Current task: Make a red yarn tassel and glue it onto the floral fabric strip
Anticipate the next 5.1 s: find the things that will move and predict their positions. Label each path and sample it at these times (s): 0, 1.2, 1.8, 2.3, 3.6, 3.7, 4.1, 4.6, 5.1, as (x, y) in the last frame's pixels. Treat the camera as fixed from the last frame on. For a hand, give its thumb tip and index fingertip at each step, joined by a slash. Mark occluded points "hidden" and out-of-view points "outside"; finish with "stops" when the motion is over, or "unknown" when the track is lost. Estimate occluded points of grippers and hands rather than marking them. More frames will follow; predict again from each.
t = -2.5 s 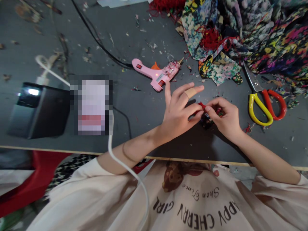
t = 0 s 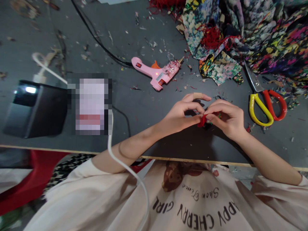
small red yarn tassel: (203, 119) (205, 107) (204, 105) (203, 107) (201, 114) stops
left hand: (209, 118)/(203, 120) (205, 116)/(203, 114) (204, 111)/(203, 112) (205, 115)/(205, 118) (201, 108)/(199, 113) (201, 109)/(199, 112) stops
right hand: (205, 116)/(203, 119) (208, 104)/(209, 109) (207, 105)/(207, 109) (206, 104)/(206, 110) (202, 115)/(201, 119) (202, 114)/(200, 119) (203, 116)/(200, 118) stops

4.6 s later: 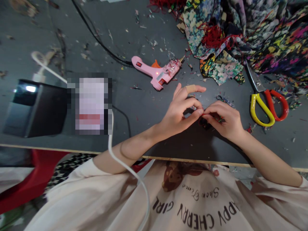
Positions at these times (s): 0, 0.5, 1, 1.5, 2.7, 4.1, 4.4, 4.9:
small red yarn tassel: (202, 116) (202, 116) (203, 116) (202, 116) (201, 115) (199, 105) (205, 108) (201, 108)
left hand: (202, 110)/(200, 113) (204, 110)/(200, 114) (206, 112)/(201, 115) (206, 113)/(200, 117) (207, 119)/(203, 113) (198, 107)/(198, 107) (208, 116)/(201, 114) (204, 116)/(202, 119)
right hand: (203, 116)/(202, 118) (206, 116)/(203, 118) (207, 116)/(204, 117) (206, 117)/(204, 119) (208, 116)/(207, 118) (205, 113)/(209, 112) (206, 110)/(210, 109) (204, 108)/(210, 108)

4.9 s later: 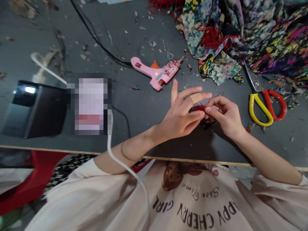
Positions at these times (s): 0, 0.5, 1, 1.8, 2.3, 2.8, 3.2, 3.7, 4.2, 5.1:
small red yarn tassel: (200, 108) (205, 108) (204, 111) (202, 111) (202, 117) (202, 117) (201, 117) (200, 117) (199, 116) (201, 110)
left hand: (203, 116)/(201, 119) (203, 112)/(202, 117) (203, 113)/(203, 116) (200, 110)/(198, 115) (200, 111)/(199, 115) (202, 110)/(198, 116) (202, 108)/(198, 113) (201, 107)/(199, 111) (199, 106)/(198, 110) (203, 112)/(202, 110)
right hand: (203, 108)/(209, 108) (204, 110)/(209, 107) (203, 111)/(208, 109) (201, 118)/(205, 116) (201, 121)/(205, 117) (202, 119)/(204, 115) (202, 118)/(203, 113) (202, 116)/(203, 118) (203, 114)/(198, 114) (204, 111)/(203, 111)

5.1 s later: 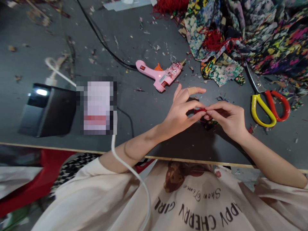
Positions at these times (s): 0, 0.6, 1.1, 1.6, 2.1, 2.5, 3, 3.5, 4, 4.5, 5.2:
left hand: (206, 112)/(204, 110) (205, 111)/(202, 114) (205, 112)/(200, 114) (207, 112)/(203, 112) (205, 111)/(200, 116) (205, 112)/(201, 115) (206, 112)/(203, 114) (208, 115)/(204, 115) (209, 118)/(202, 121) (208, 114)/(203, 116) (205, 111)/(201, 114)
right hand: (206, 112)/(205, 112) (205, 112)/(207, 110) (204, 111)/(206, 111) (205, 109)/(208, 110) (204, 108)/(207, 111) (206, 109)/(208, 111) (207, 109)/(209, 111) (209, 112)/(210, 111) (208, 114)/(216, 124) (211, 109)/(221, 113) (208, 111)/(215, 114)

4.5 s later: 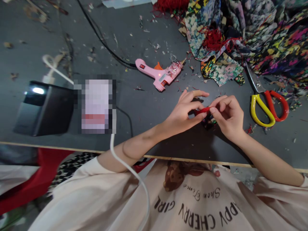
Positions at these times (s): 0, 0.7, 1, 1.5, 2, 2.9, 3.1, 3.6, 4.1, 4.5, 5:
left hand: (208, 114)/(203, 116) (204, 110)/(201, 114) (203, 109)/(201, 112) (205, 109)/(205, 111) (203, 109)/(204, 112) (203, 108)/(205, 109) (203, 110)/(205, 110) (204, 109)/(205, 108) (204, 110)/(203, 111) (202, 112)/(203, 115) (201, 112)/(201, 114)
right hand: (211, 108)/(221, 113) (208, 111)/(215, 114) (206, 111)/(215, 112) (206, 109)/(216, 111) (205, 110)/(213, 108) (204, 109)/(203, 114) (205, 109)/(204, 115) (205, 109)/(205, 114) (207, 106)/(207, 112) (207, 106)/(206, 113) (207, 108)/(204, 113)

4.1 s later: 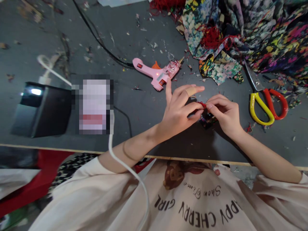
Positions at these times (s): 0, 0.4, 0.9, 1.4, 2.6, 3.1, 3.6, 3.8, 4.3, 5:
small red yarn tassel: (203, 106) (200, 104) (202, 108) (201, 112) (200, 110) (200, 110) (201, 111) (201, 111) (205, 109) (205, 110)
right hand: (206, 105)/(205, 111) (206, 105)/(205, 112) (205, 107)/(203, 112) (203, 110)/(200, 113) (204, 112)/(201, 110) (204, 110)/(201, 109) (205, 110)/(203, 111) (206, 111)/(203, 111) (207, 110)/(206, 112) (208, 108)/(205, 111)

